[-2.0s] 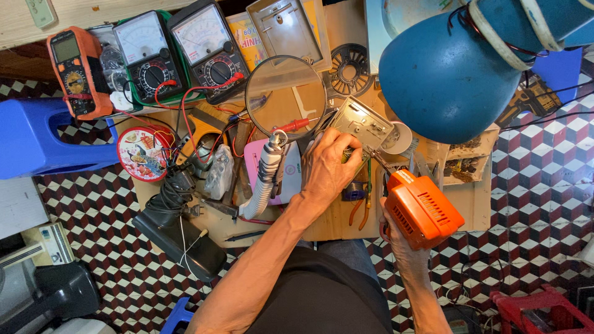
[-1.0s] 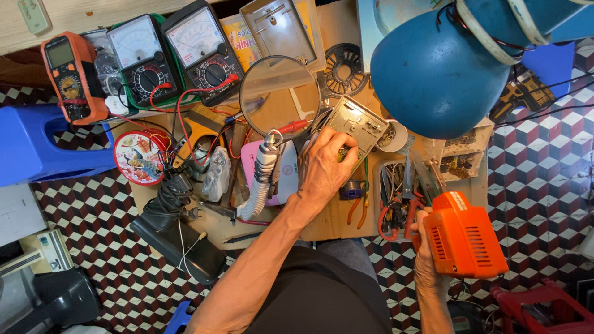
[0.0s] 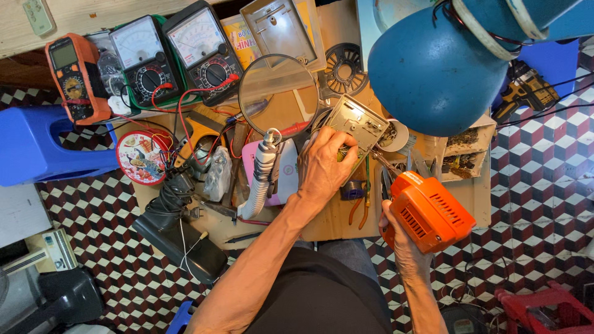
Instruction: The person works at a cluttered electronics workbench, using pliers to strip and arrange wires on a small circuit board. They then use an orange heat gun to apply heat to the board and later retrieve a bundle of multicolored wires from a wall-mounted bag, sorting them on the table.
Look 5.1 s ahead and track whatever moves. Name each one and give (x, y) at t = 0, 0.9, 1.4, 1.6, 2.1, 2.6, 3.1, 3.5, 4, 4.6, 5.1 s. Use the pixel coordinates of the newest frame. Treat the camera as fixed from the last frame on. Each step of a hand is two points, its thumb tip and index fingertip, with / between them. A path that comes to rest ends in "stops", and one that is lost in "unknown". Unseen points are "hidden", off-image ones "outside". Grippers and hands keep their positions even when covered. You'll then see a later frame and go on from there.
right hand: (385, 207)/(387, 209) (380, 203)/(382, 208) (380, 204)/(383, 203) (380, 204)/(385, 201) (381, 203)/(386, 199) (380, 204)/(387, 198) (382, 202)/(387, 198) (388, 202)/(394, 197) (382, 204)/(389, 195) stops

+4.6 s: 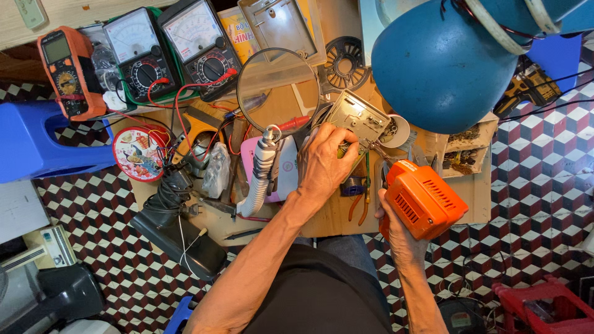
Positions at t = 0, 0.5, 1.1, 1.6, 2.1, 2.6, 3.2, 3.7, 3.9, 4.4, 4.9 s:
orange soldering gun: (424, 199) (425, 199) (431, 202) (465, 246) (469, 199) (464, 194) stops
left hand: (355, 145)/(352, 141) (354, 145)/(352, 141) (355, 145)/(352, 142) (358, 155)/(351, 145) (366, 214)/(366, 204) (362, 258)/(348, 254) (317, 240)/(312, 237) (348, 212)/(340, 213) (364, 216)/(350, 221) (384, 208)/(372, 209) (353, 218)/(356, 208)
right hand: (381, 198)/(386, 194) (382, 198)/(387, 193) (386, 199)/(393, 192) (462, 245)/(483, 246) (470, 202)/(501, 200) (436, 265)/(460, 259) (390, 230)/(390, 216) (474, 170)/(465, 178) (457, 194)/(452, 206) (412, 208)/(436, 209) (396, 200)/(402, 195)

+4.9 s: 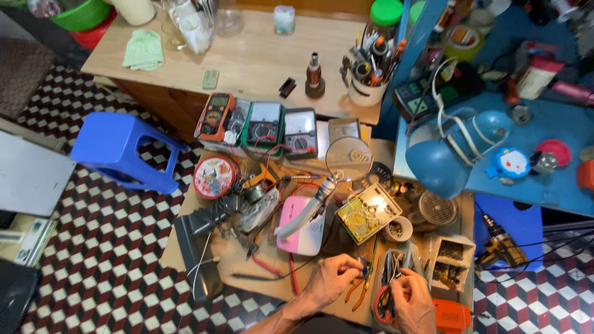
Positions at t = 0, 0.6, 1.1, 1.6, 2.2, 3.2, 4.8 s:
left hand: (358, 268)/(360, 264) (311, 227)/(317, 230) (303, 179)/(311, 188) (396, 251)/(385, 249) outside outside unknown
right hand: (390, 273)/(395, 273) (340, 253)/(351, 234) (336, 232)/(335, 227) (390, 258)/(384, 243) outside outside unknown

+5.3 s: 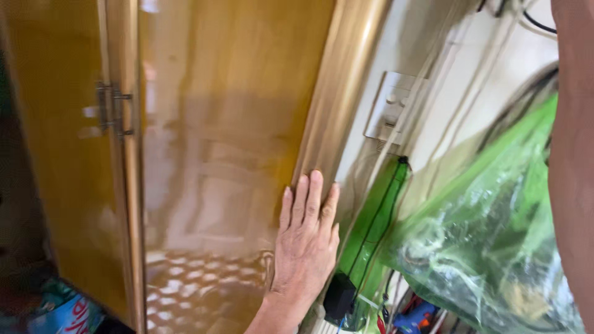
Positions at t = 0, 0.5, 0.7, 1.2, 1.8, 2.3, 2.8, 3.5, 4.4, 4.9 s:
bundle of multicolored heat-shrink tubes: hidden hidden (491, 233) (329, 252) (402, 260) outside outside outside outside outside
large light green plastic bag of parts: (492, 232) (492, 232) (492, 232) (492, 232) (550, 266) (571, 251) (576, 275) (567, 273) (581, 261) outside
left hand: (337, 227)/(332, 184) (345, 256)/(327, 204) outside/(333, 222) (378, 297)/(364, 261) (435, 306)/(420, 271) outside outside outside outside outside

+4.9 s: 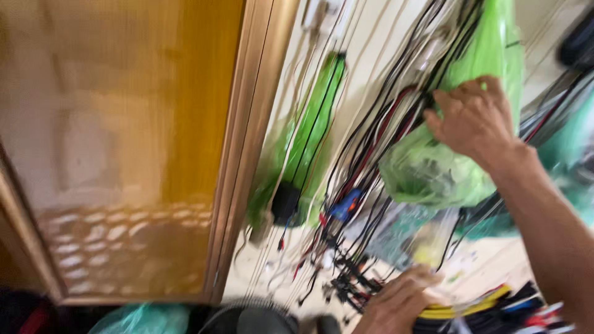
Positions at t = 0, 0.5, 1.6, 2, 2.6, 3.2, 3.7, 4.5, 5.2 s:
bundle of multicolored heat-shrink tubes: (469, 314) outside outside outside outside outside outside outside hidden
left hand: (419, 309)/(428, 292) outside outside outside outside outside outside outside unknown

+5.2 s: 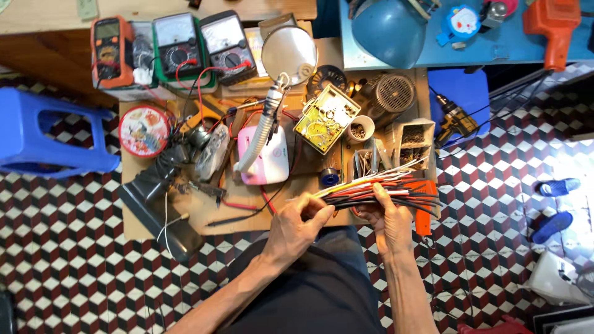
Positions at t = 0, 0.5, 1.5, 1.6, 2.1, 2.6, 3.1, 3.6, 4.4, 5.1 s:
bundle of multicolored heat-shrink tubes: (369, 190) (366, 190) (357, 183) (357, 183) (356, 183) (350, 188) (344, 189) (348, 186) (348, 187) (342, 181)
left hand: (331, 210)/(327, 212) (346, 186)/(342, 182) (326, 177)/(326, 177) (325, 177)/(327, 177) (331, 184)/(330, 175) (326, 188)/(326, 188) (322, 185)/(322, 186) (338, 178)/(340, 184) (332, 171)/(339, 183) (329, 170)/(333, 178)
right hand: (379, 188)/(371, 188) (370, 178)/(358, 186) (358, 188)/(345, 187) (357, 188)/(345, 187) (364, 193)/(353, 190) (350, 191)/(340, 192) (336, 194)/(336, 188) (366, 188)/(361, 181) (381, 195)/(376, 187) (320, 195)/(320, 202)

